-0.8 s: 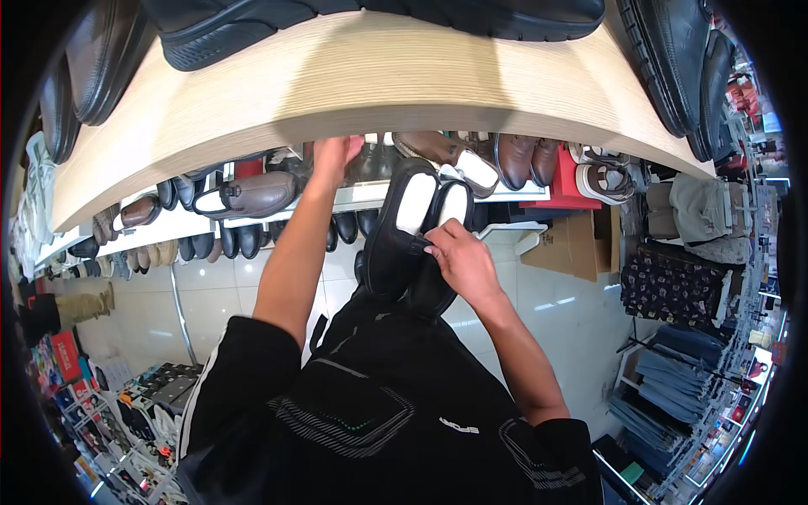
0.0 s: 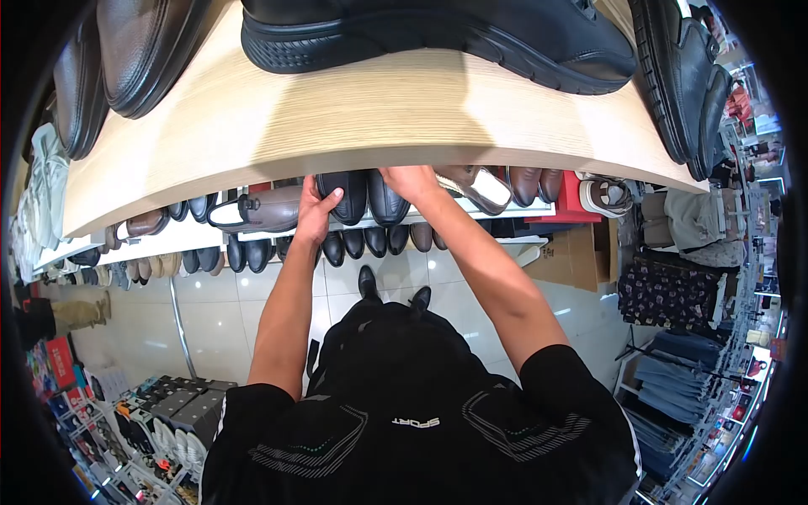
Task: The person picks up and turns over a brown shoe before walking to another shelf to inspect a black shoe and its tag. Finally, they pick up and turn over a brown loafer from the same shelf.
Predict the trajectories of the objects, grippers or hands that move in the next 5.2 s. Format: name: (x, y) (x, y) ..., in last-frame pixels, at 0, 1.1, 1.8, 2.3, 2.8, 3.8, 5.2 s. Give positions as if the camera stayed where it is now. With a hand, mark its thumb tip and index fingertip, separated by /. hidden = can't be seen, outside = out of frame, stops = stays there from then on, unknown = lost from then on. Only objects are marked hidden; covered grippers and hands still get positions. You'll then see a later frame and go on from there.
black leather loafer: (343, 194) (350, 183) (352, 165) stops
black leather loafer: (386, 196) (384, 186) (401, 161) stops
left hand: (343, 190)/(326, 162) (366, 200)/(323, 171) (394, 208)/(380, 172) (480, 202)/(497, 179) (478, 194)/(495, 172) (487, 203)/(490, 178) (481, 181)/(482, 170)
right hand: (378, 158)/(378, 146) (389, 156)/(388, 144) (467, 282)/(473, 264) (504, 361)/(503, 360) (518, 354)/(517, 350) (516, 342)/(515, 339) (547, 313)/(544, 311)

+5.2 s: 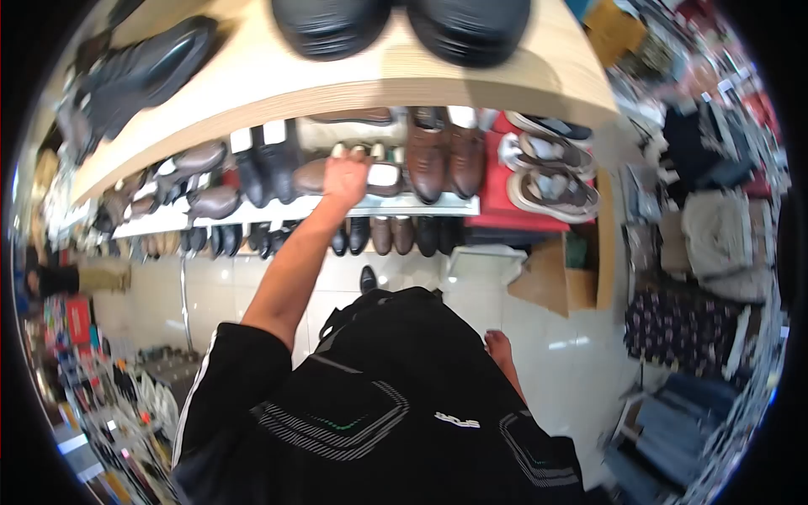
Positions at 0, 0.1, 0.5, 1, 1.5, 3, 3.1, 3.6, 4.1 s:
black leather loafer: (280, 162) (280, 162) (280, 162) (280, 162) (280, 162) (284, 181) (281, 180) (280, 168) (280, 168)
brown slip-on shoe with pale sole: (350, 177) (349, 177) (349, 186) (345, 188) (341, 184) (341, 184) (341, 184) (333, 184) (333, 184)
left hand: (361, 174)/(368, 163) (358, 175)/(367, 162) (363, 192)/(365, 164) (347, 210)/(344, 172) (260, 212)/(226, 197) (257, 188)/(233, 174) stops
right hand: (487, 334)/(487, 331) (487, 337)/(485, 335) (493, 325)/(493, 322) (484, 324)/(484, 320) (410, 268)/(414, 258) (269, 153)/(285, 139) (264, 157)/(281, 143) (330, 199)/(318, 170) (340, 189)/(332, 170)

